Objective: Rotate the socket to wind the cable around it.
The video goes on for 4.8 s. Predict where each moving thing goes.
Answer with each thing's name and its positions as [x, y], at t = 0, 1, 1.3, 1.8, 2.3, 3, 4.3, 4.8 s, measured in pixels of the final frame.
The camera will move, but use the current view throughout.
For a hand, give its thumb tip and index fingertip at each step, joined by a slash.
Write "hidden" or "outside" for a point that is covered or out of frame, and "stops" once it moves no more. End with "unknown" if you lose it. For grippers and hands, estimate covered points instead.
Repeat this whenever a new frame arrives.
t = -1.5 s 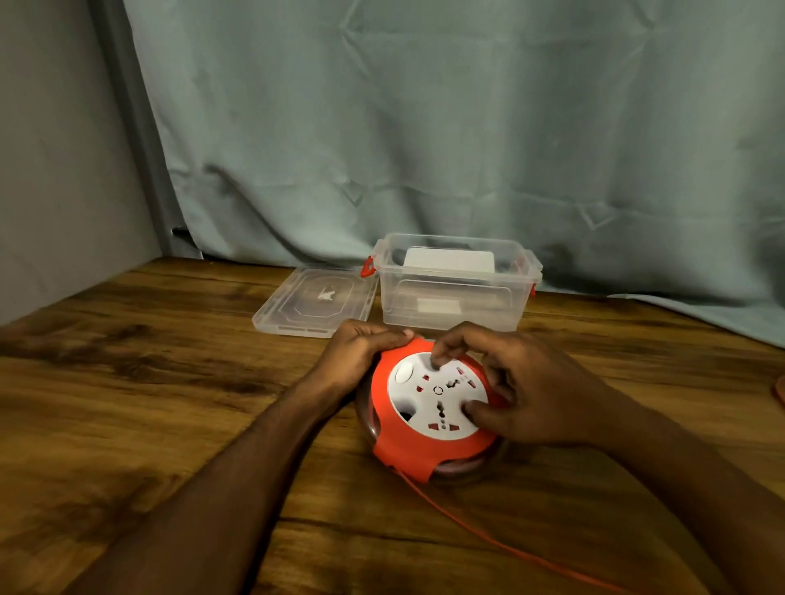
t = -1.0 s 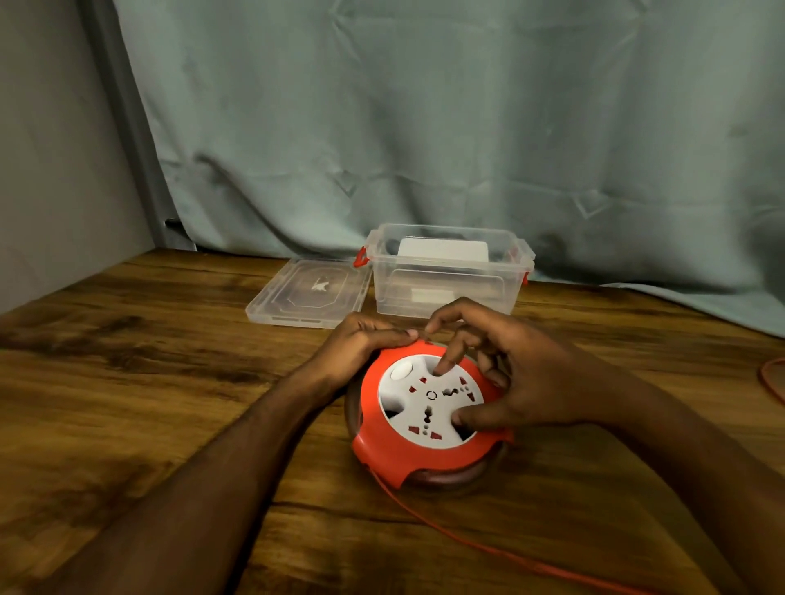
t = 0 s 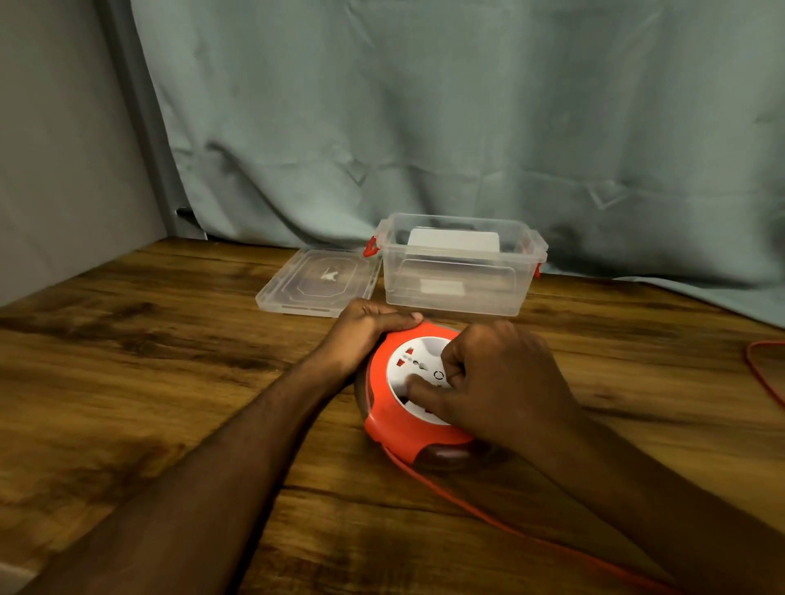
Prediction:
red and white extension cord reel: [437, 389] [433, 391] [434, 389] [440, 365] [436, 371] [442, 366] [446, 371] [447, 378]
left hand: [417, 319]/[421, 333] [418, 320]/[420, 335] [414, 318]/[422, 324] [397, 301]/[404, 303] [406, 313]/[411, 332] [407, 307]/[410, 326] [409, 307]/[407, 337] [414, 311]/[413, 340]
right hand: [398, 382]/[477, 391] [450, 408]/[465, 332] [450, 404]/[467, 330] [434, 389]/[465, 328] [432, 388]/[471, 338] [472, 369]/[454, 329] [478, 377]/[444, 329] [455, 402]/[453, 318]

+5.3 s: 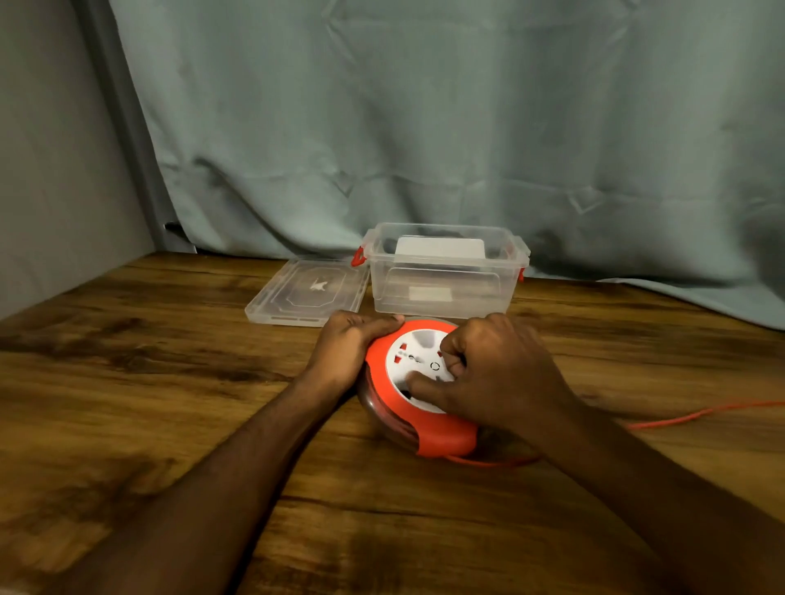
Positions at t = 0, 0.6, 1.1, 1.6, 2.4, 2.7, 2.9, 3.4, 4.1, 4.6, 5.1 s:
right hand: [402, 381]/[475, 378] [454, 392]/[430, 312] [436, 404]/[448, 329] [401, 377]/[449, 365] [437, 405]/[444, 327] [414, 397]/[468, 374] [401, 381]/[469, 385] [459, 391]/[421, 337] [418, 403]/[448, 356] [411, 377]/[436, 365] [453, 402]/[427, 318]

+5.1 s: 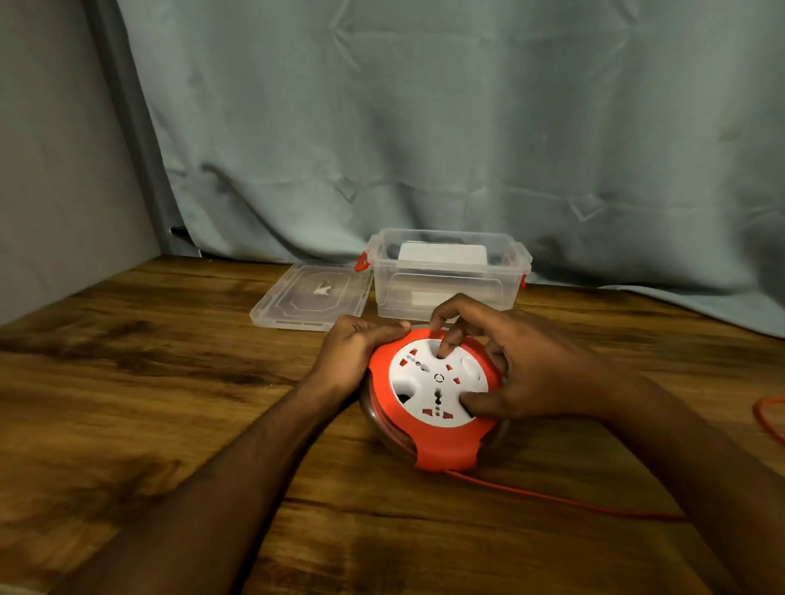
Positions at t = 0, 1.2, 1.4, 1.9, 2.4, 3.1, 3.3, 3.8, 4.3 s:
right hand: [456, 406]/[430, 323] [410, 380]/[452, 378] [452, 390]/[429, 345] [450, 412]/[441, 323] [410, 397]/[467, 380] [467, 390]/[434, 342] [461, 398]/[442, 321] [445, 411]/[451, 326] [411, 401]/[474, 383]

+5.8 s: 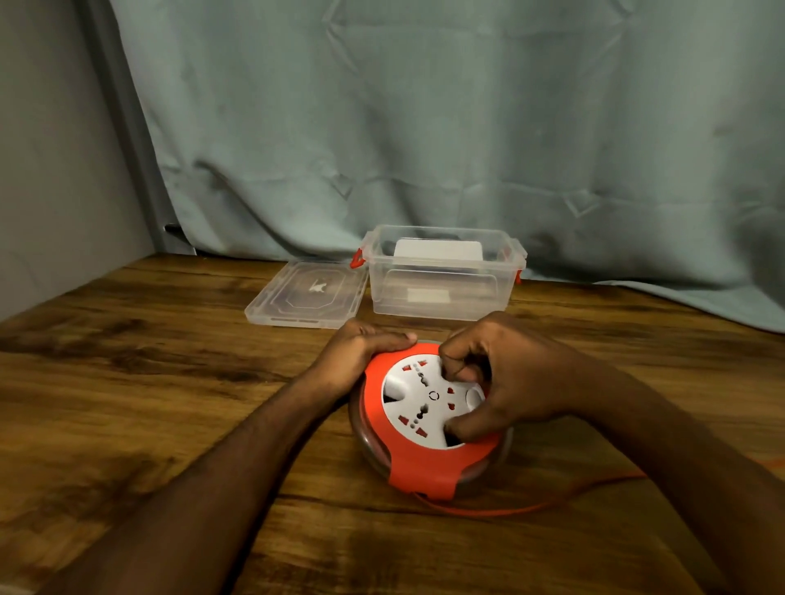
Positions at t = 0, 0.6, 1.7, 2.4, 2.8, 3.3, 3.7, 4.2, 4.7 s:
red and white extension cord reel: [432, 409] [428, 385] [434, 391] [429, 380] [434, 386] [432, 397] [429, 388] [430, 385] [434, 397]
left hand: [413, 337]/[410, 365] [398, 322]/[402, 342] [405, 325]/[406, 348] [393, 316]/[396, 339] [400, 319]/[400, 347] [409, 331]/[404, 356] [403, 324]/[405, 344] [398, 321]/[398, 344] [409, 327]/[404, 351]
right hand: [449, 425]/[482, 382] [405, 397]/[465, 376] [437, 414]/[454, 351] [429, 370]/[443, 347] [456, 396]/[420, 319] [433, 424]/[444, 355] [419, 408]/[471, 379] [412, 387]/[435, 361] [457, 397]/[425, 331]

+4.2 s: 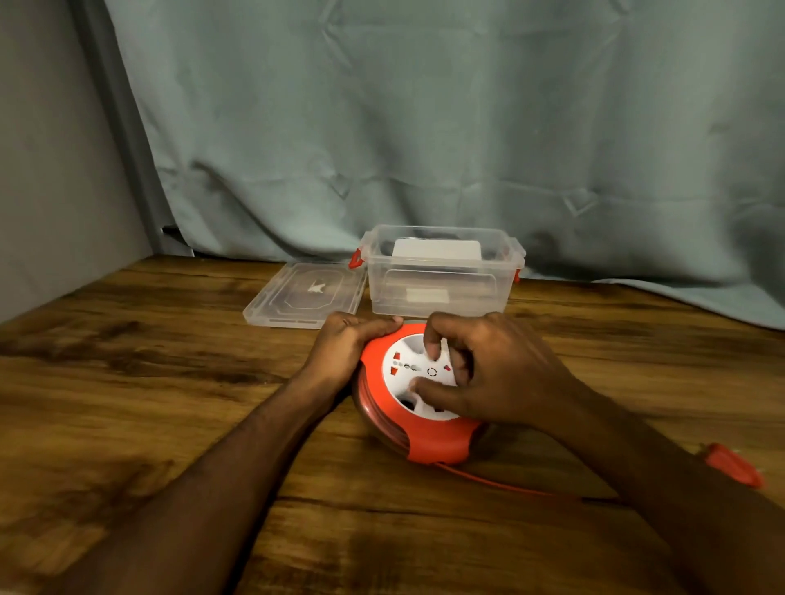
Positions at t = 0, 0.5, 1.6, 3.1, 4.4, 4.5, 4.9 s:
red and white extension cord reel: [429, 385] [434, 397] [429, 402] [432, 418] [432, 380] [432, 380] [426, 400]
left hand: [398, 321]/[397, 344] [408, 327]/[404, 351] [409, 333]/[405, 357] [407, 349]/[417, 368] [398, 320]/[401, 334] [397, 321]/[401, 334] [405, 330]/[403, 356]
right hand: [412, 387]/[435, 360] [456, 397]/[424, 331] [442, 422]/[456, 361] [466, 417]/[416, 356] [397, 375]/[441, 341] [397, 372]/[437, 336] [450, 414]/[417, 336]

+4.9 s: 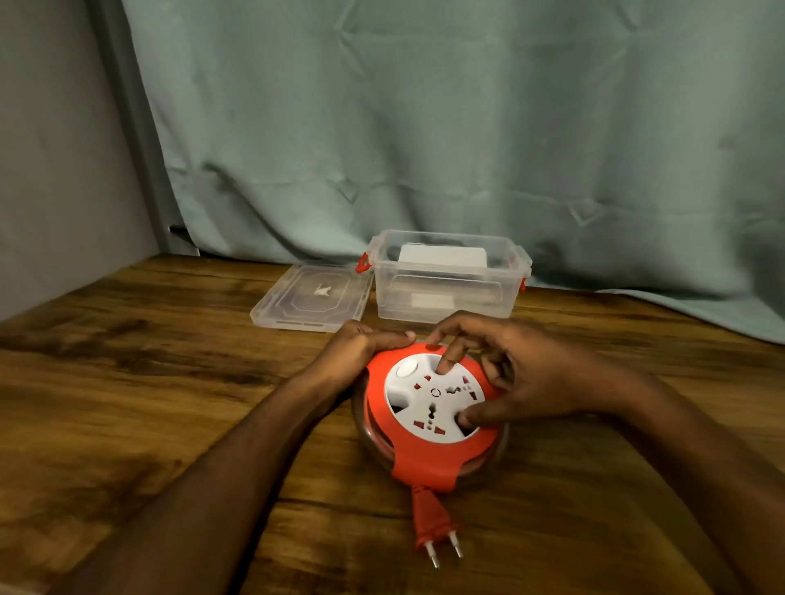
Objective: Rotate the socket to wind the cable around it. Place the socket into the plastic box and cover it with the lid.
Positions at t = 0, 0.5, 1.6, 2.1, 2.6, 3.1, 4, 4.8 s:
red and white extension cord reel: [433, 406] [430, 395] [448, 487] [448, 487] [448, 487] [448, 487] [511, 232] [449, 317]
clear plastic box with red latches: [446, 277] [446, 277] [446, 277] [444, 274] [452, 299] [438, 347] stops
left hand: [412, 336]/[408, 362] [412, 340]/[424, 338] [417, 377]/[415, 400] [395, 269]/[378, 256] [402, 304]/[390, 296] [331, 337]/[293, 308] [335, 334]/[327, 300] [344, 341]/[329, 303]
right hand: [457, 421]/[426, 343] [427, 418]/[452, 348] [482, 381]/[480, 370] [471, 300]/[520, 277] [491, 343]/[526, 314] [510, 414]/[552, 384] [570, 220]/[582, 216] [488, 304]/[509, 308]

